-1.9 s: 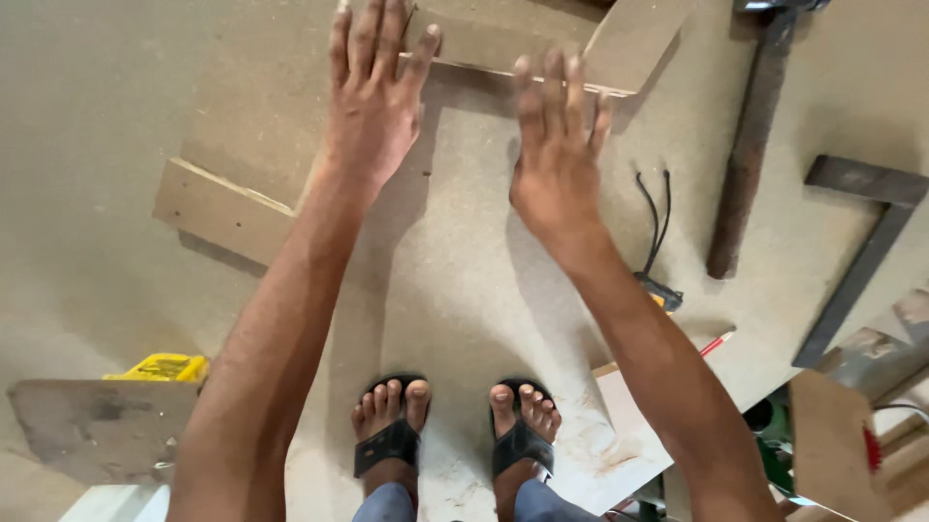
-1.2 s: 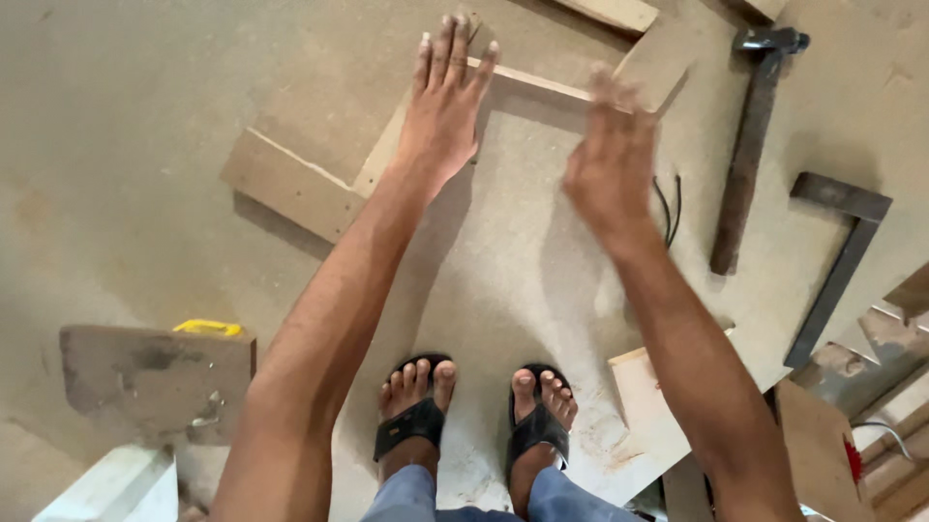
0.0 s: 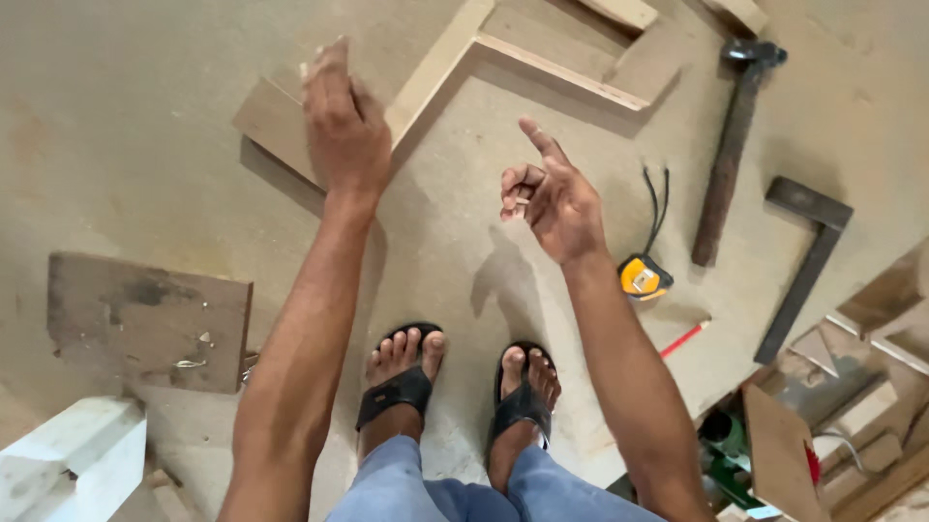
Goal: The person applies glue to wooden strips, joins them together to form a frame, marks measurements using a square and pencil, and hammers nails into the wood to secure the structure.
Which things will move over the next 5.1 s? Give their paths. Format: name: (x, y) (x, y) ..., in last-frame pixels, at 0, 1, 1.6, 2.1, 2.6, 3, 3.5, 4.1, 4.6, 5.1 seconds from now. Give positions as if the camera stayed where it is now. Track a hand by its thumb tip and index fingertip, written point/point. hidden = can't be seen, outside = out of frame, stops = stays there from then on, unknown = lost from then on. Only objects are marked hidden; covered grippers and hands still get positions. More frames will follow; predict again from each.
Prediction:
left hand: (362, 85)/(347, 42) (354, 122)/(332, 70) (356, 129)/(338, 77) (361, 124)/(351, 73) (361, 120)/(351, 68) (370, 116)/(358, 64) (393, 97)/(395, 55) (572, 213)/(563, 216) (569, 274)/(573, 275) (650, 298)/(647, 225)
right hand: (554, 159)/(521, 121) (503, 89)/(495, 20) (526, 83)/(490, 32) (553, 87)/(502, 28) (529, 98)/(533, 82) (574, 93)/(564, 59) (711, 241)/(744, 218) (671, 355)/(740, 344) (714, 385)/(771, 373) (658, 365)/(570, 314)

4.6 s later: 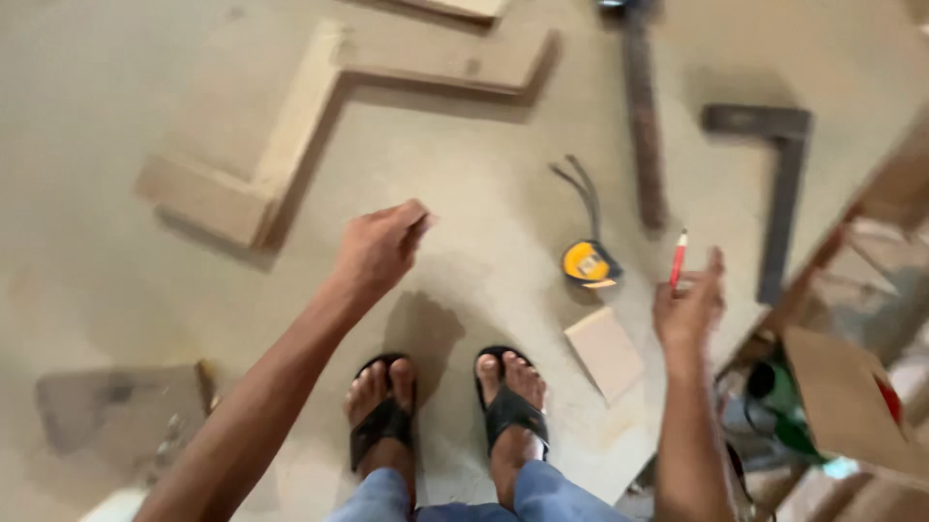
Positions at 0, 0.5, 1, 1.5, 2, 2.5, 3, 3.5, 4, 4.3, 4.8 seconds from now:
left hand: (420, 224)/(421, 223) (436, 212)/(425, 149) (413, 205)/(408, 152) (405, 216)/(395, 152) (374, 179)/(389, 125) (391, 183)/(391, 135) (432, 192)/(434, 202) (486, 229)/(487, 228) (631, 291)/(640, 269) (695, 310)/(699, 301) (640, 286)/(628, 285)
right hand: (668, 283)/(715, 249) (487, 273)/(427, 259) (462, 247)/(418, 220) (435, 265)/(403, 258) (437, 260)/(410, 233) (444, 230)/(406, 216) (477, 230)/(479, 232) (614, 275)/(592, 295) (671, 309)/(666, 289) (702, 322)/(679, 303) (663, 315)/(641, 288)

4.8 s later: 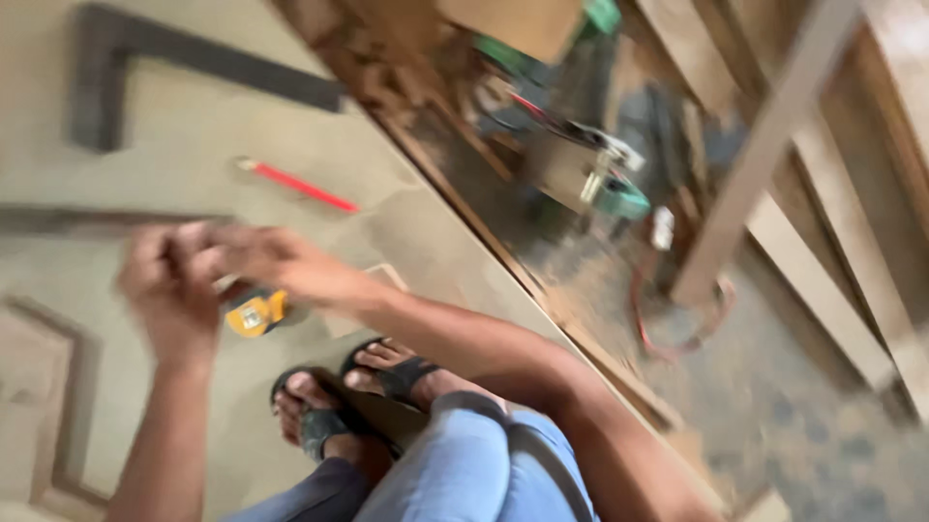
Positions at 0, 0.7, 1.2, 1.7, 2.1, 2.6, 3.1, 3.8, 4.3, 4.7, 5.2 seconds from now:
L-shaped wooden frame panel: (29, 421) (29, 421) (29, 421) (29, 421) (29, 421) outside outside outside outside stops
left hand: (195, 243)/(195, 256) (181, 340)/(177, 370) (98, 409)/(119, 419) (77, 489)/(68, 494) outside outside outside outside outside outside outside
right hand: (217, 258)/(192, 248) (269, 311)/(258, 304) (311, 323)/(303, 309) (247, 394)/(233, 379) (156, 445)/(151, 433) (86, 512)/(91, 488) outside outside outside outside outside

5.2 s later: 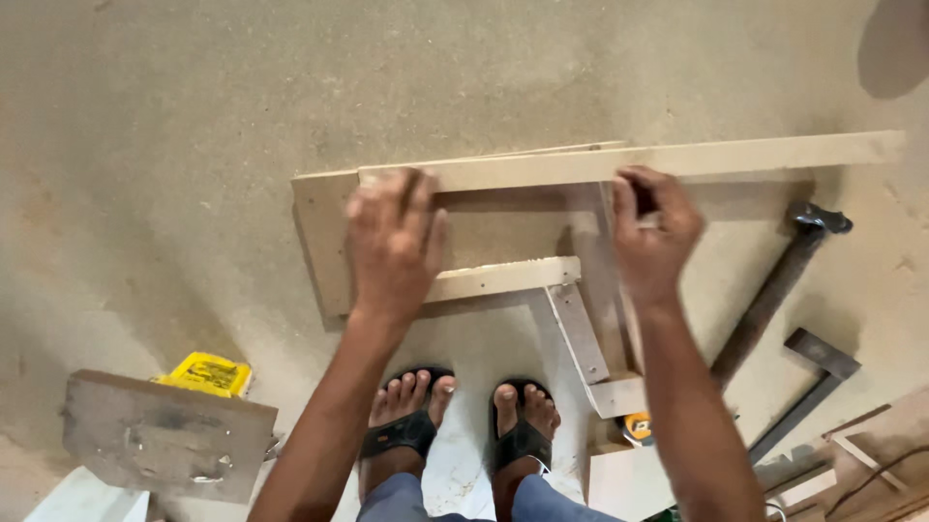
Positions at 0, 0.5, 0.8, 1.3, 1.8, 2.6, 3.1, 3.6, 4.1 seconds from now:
long wooden strip: (639, 162) (666, 164) (648, 161) (645, 157) (658, 154) (658, 156) (658, 157) (653, 157) (668, 149)
left hand: (443, 209)/(423, 166) (427, 185)/(384, 150) (443, 189)/(386, 153) (438, 185)/(379, 157) (428, 184)/(373, 161) (428, 186)/(373, 159) (429, 184)/(376, 160) (429, 181)/(375, 157) (440, 165)/(385, 141)
right hand: (607, 176)/(613, 168) (632, 137)/(629, 137) (631, 129)/(631, 135) (630, 124)/(632, 124) (636, 133)/(622, 125) (629, 136)/(614, 129) (634, 137)/(617, 128) (630, 131)/(644, 105) (640, 114)/(656, 87)

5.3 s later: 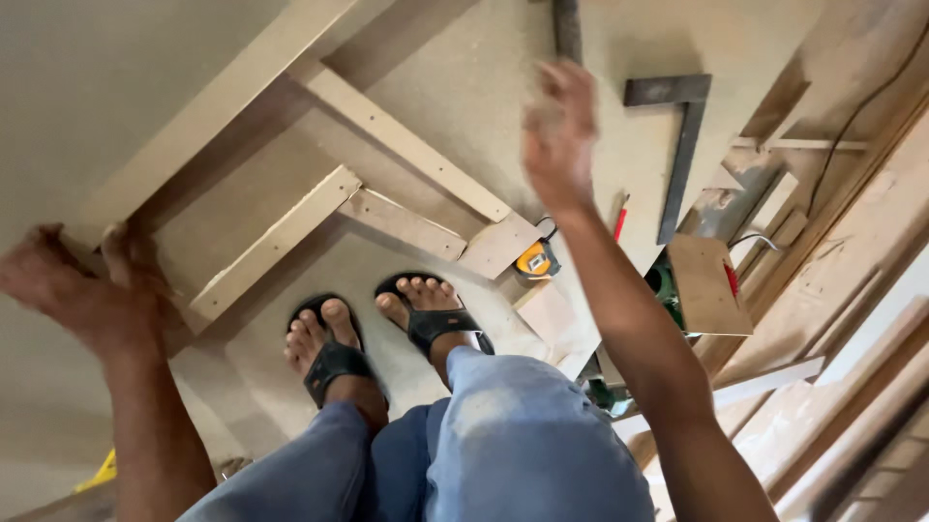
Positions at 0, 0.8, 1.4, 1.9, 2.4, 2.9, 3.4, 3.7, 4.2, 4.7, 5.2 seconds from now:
long wooden strip: (298, 29) (343, 20) (294, 6) (296, 9) (312, 1) (330, 16) (332, 21) (326, 22) (323, 21) (318, 42) (321, 18)
red pencil: (620, 222) (588, 53) (272, 29) (280, 24) (274, 5) outside outside outside outside (360, 14) outside
left hand: (130, 246)/(80, 244) (157, 233)/(89, 227) (171, 233)/(100, 219) (239, 179)/(165, 147) (267, 115)/(256, 75) (277, 126)/(258, 82) (286, 119)/(251, 78) (292, 120)/(245, 78) (277, 133)/(232, 89) (263, 123)/(236, 106) (264, 132)/(222, 90)
right hand: (540, 114)/(550, 84) (606, 42)/(607, 19) (290, 62)/(259, 26) (294, 79)/(269, 5) (293, 68)/outside outside outside outside (293, 7)/outside (354, 56)/outside (330, 38)/outside

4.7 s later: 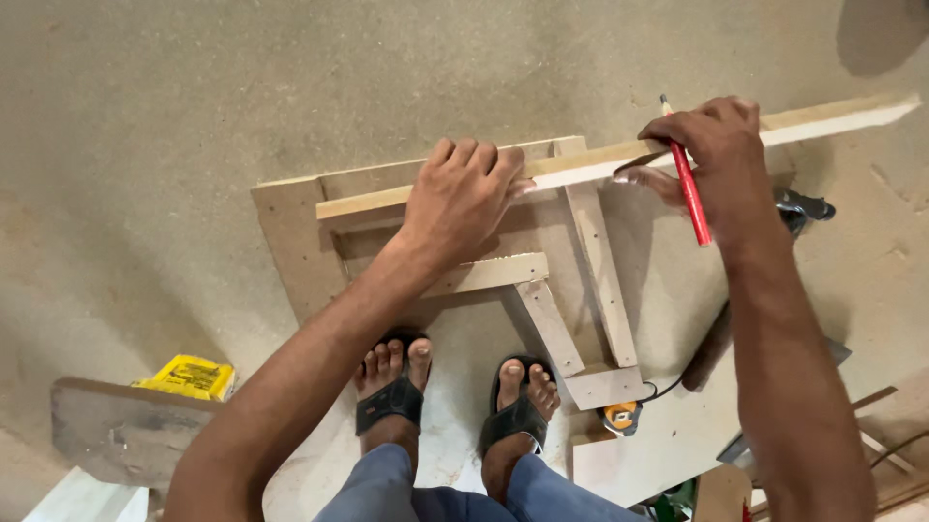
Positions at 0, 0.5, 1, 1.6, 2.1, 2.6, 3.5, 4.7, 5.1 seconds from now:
long wooden strip: (617, 160) (632, 146) (615, 137) (596, 126) (624, 120) (624, 122) (633, 122) (606, 120) (613, 115)
red pencil: (687, 174) (675, 159) (640, 163) (656, 151) (656, 143) (657, 145) (657, 150) (650, 141) (644, 131)
left hand: (526, 186)/(511, 158) (510, 187)/(511, 141) (491, 190)/(495, 145) (384, 205)/(352, 162) (389, 208)/(349, 167) (387, 204)/(348, 165) (386, 202)/(348, 160) stops
right hand: (627, 182)/(652, 139) (619, 158)/(637, 128) (594, 156)/(589, 127) (603, 152)/(590, 121) (601, 143)/(594, 115) (605, 141)/(597, 117) (608, 149)/(596, 125) (604, 145)/(591, 122) (596, 135)/(589, 107)

